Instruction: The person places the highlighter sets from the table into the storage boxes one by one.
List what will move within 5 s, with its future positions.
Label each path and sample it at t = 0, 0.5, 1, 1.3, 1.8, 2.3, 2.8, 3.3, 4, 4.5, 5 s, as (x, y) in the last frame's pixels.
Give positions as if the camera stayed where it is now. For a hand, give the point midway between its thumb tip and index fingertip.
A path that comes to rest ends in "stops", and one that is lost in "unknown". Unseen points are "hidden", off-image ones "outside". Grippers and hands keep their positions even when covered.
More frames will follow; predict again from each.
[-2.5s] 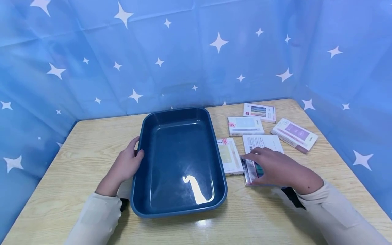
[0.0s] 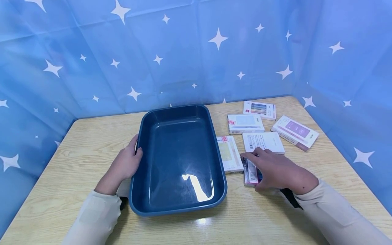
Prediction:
clear pack of colorful highlighters: (259, 171) (259, 172) (260, 172) (260, 171) (256, 169) (252, 168) (246, 169) (243, 170) (238, 172) (235, 174) (233, 174)
right hand: (251, 174) (251, 174) (252, 175) (253, 172) (246, 169) (242, 166) (236, 168) (231, 172) (228, 175) (228, 179) (225, 181)

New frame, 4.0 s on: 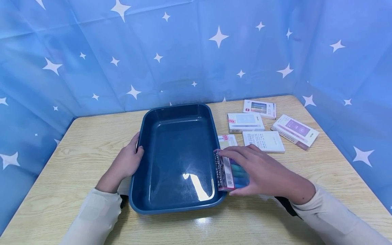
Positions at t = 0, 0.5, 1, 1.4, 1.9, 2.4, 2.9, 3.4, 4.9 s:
clear pack of colorful highlighters: (238, 171) (235, 172) (233, 173) (228, 171) (225, 172) (224, 172) (222, 173) (220, 171) (218, 171)
right hand: (228, 174) (228, 178) (226, 179) (220, 178) stops

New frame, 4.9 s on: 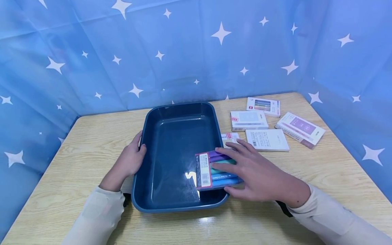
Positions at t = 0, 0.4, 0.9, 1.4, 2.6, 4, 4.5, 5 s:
clear pack of colorful highlighters: (220, 170) (220, 169) (212, 168) (201, 167) (200, 173) stops
dark blue plastic storage box: (181, 157) (181, 157) (182, 157) (184, 155) (186, 150) stops
left hand: (148, 136) (148, 135) (149, 136) (152, 133) (154, 129) stops
right hand: (221, 178) (220, 177) (212, 175) (201, 174) (199, 179) (202, 182) (202, 183) (204, 185)

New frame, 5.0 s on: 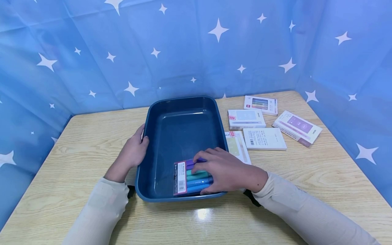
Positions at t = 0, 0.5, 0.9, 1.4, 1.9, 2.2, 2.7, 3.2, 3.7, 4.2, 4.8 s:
right hand: (201, 185) (202, 185) (203, 185) (204, 185) (203, 183) (203, 183) (202, 180) (203, 174) (208, 168) (213, 161) (220, 152)

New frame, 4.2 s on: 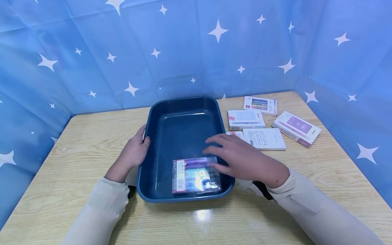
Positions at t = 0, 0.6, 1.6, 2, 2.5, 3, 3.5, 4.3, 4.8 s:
white highlighter box with barcode: (265, 139) (265, 139) (265, 139) (265, 139) (265, 139) (265, 139) (265, 139) (250, 137) (251, 137)
right hand: (213, 161) (220, 152) (228, 139) (232, 136) (239, 134) (242, 135) (247, 135) (249, 139) (251, 140)

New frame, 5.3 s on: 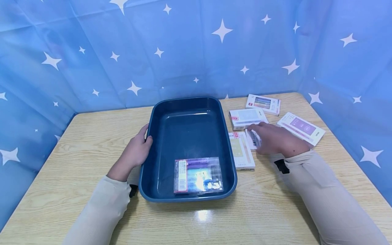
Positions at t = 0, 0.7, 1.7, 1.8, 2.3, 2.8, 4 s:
white highlighter box with barcode: (257, 139) (257, 139) (261, 136) (261, 136) (252, 134) (243, 134) (226, 139)
right hand: (257, 139) (256, 139) (260, 137) (259, 136) (249, 134) (240, 132) (225, 139)

